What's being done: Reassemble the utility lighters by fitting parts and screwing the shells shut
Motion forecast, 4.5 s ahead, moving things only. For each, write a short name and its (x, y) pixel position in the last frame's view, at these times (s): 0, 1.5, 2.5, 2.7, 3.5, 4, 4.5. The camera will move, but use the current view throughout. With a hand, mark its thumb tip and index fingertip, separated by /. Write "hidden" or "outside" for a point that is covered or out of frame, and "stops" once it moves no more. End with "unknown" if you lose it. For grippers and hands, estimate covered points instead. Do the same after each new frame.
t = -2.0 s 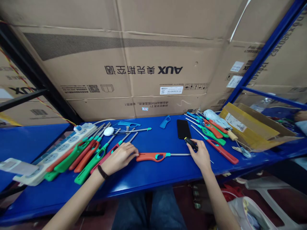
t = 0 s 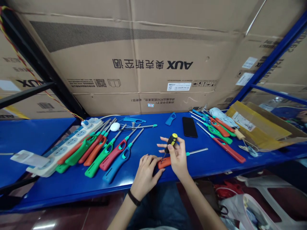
orange utility lighter: (171, 160) (170, 161) (177, 160) stops
black and yellow screwdriver: (170, 144) (168, 145) (160, 149) (163, 152) (160, 151) (164, 151) (161, 152)
right hand: (170, 144)/(172, 138) (166, 146)/(169, 140) (162, 144)/(157, 142) (157, 149)/(162, 142) (160, 145)/(158, 144) (169, 141)/(162, 143) (161, 147)/(158, 146)

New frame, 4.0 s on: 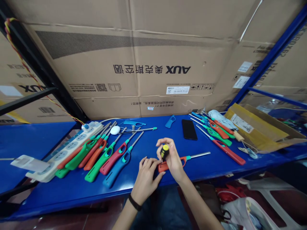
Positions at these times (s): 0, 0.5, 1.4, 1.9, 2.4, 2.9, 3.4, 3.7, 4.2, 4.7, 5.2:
orange utility lighter: (178, 162) (179, 162) (179, 162) (178, 161) (177, 162) (176, 164) (156, 162) (152, 158) (91, 146) (94, 145) (94, 145)
black and yellow screwdriver: hidden hidden hidden hidden hidden hidden (203, 145) (191, 145) (188, 145) (192, 142) (202, 144)
left hand: (162, 171)/(163, 164) (162, 171)/(162, 163) (162, 170)/(162, 164) (161, 170)/(162, 163) (162, 171)/(163, 163) (163, 171)/(164, 163) (153, 170)/(148, 159) (151, 163)/(147, 158) (90, 151)/(81, 150) (139, 122)/(140, 120) (141, 125)/(141, 122)
right hand: (169, 144)/(162, 146) (162, 149)/(158, 149) (165, 148)/(160, 145) (166, 148)/(154, 150) (165, 154)/(165, 151) (163, 154)/(174, 155) (195, 137)/(195, 136) (180, 142)/(181, 141) (181, 144)/(180, 142) (184, 144)/(180, 139) (171, 139)/(168, 133)

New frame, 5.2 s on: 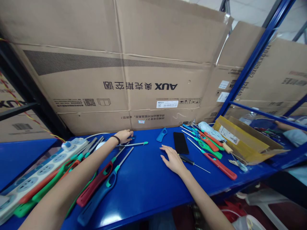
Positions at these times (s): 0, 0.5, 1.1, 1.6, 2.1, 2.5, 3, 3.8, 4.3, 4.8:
black and yellow screwdriver: (189, 162) (189, 162) (189, 162) (186, 172) (181, 158) (181, 160) stops
blue lighter shell half: (130, 138) (136, 144) (149, 155) (147, 153) stops
blue lighter shell half: (162, 135) (162, 144) (142, 176) (149, 184) stops
metal lighter nozzle with wires: (136, 144) (136, 144) (136, 144) (136, 144) (136, 144) (136, 145) (129, 118) (113, 90) (159, 174) (172, 181)
left hand: (132, 140)/(133, 136) (127, 131)/(131, 127) (158, 165)/(158, 163) (141, 158)/(143, 150) (147, 163)/(150, 156) (133, 146)/(133, 144) (124, 122)/(125, 120) (115, 96)/(112, 92) (164, 177)/(166, 175) (140, 179)/(143, 164)
right hand: (163, 155)/(160, 149) (156, 163)/(157, 153) (161, 159)/(157, 151) (187, 174)/(184, 165) (187, 159)/(181, 153) (185, 160)/(181, 155) (185, 160)/(181, 155) (181, 159)/(178, 154) (168, 174)/(165, 162) (172, 183)/(168, 181)

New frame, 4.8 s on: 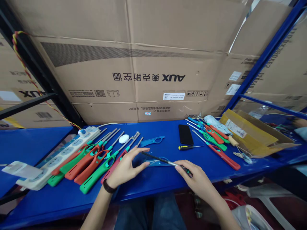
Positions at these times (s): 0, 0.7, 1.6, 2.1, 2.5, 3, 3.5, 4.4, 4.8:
metal lighter nozzle with wires: (177, 165) (183, 174) (183, 179) (184, 180) stops
left hand: (148, 162)/(150, 150) (147, 170)/(151, 162) (148, 171)/(149, 174) (141, 171)/(148, 172) (144, 175)/(148, 172) (147, 174)/(146, 177) (147, 175)/(144, 177) (147, 177)/(142, 179) (147, 177)/(148, 176)
right hand: (177, 167)/(173, 166) (185, 175)/(186, 176) (183, 181)/(183, 182) (184, 180)/(182, 182) (183, 180)/(182, 181) (184, 180)/(182, 181) stops

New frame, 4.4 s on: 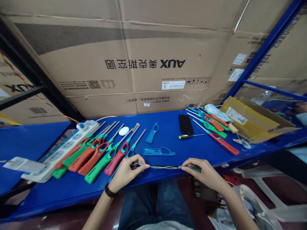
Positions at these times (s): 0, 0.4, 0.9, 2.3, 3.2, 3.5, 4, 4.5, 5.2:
metal lighter nozzle with wires: (183, 167) (183, 168) (183, 169) (176, 169) (174, 168) (174, 170) (178, 169) (178, 170) (181, 162)
left hand: (149, 166)/(144, 168) (149, 166)/(150, 165) (150, 169)/(152, 171) (160, 170)/(163, 171) (166, 168)/(167, 170) (166, 168)/(167, 172) (168, 173)/(170, 173) (169, 170)/(171, 172) (162, 168)/(164, 160)
right hand: (183, 168)/(181, 169) (182, 168)/(181, 170) (183, 169)/(182, 171) (176, 172)/(175, 171) (174, 171)/(172, 170) (175, 172)/(172, 171) (179, 172)/(176, 168) (178, 172)/(175, 170) (180, 163)/(176, 160)

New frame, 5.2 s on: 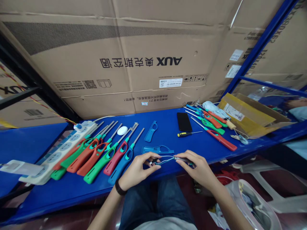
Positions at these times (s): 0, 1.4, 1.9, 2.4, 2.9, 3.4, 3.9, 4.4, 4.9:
metal lighter nozzle with wires: (179, 159) (179, 154) (177, 153) (177, 153) (178, 153) (178, 153) (178, 152) stops
left hand: (160, 166)/(162, 158) (152, 152)/(155, 145) (155, 158)/(156, 149) (156, 158)/(157, 149) (155, 158)/(159, 149) (155, 159)/(159, 149) stops
right hand: (178, 160)/(175, 158) (175, 152)/(174, 154) (172, 151)/(171, 153) (173, 151)/(172, 153) (173, 152)/(172, 154) (172, 151)/(172, 154) (172, 150)/(172, 153) (170, 152)/(170, 155) (169, 148)/(171, 151)

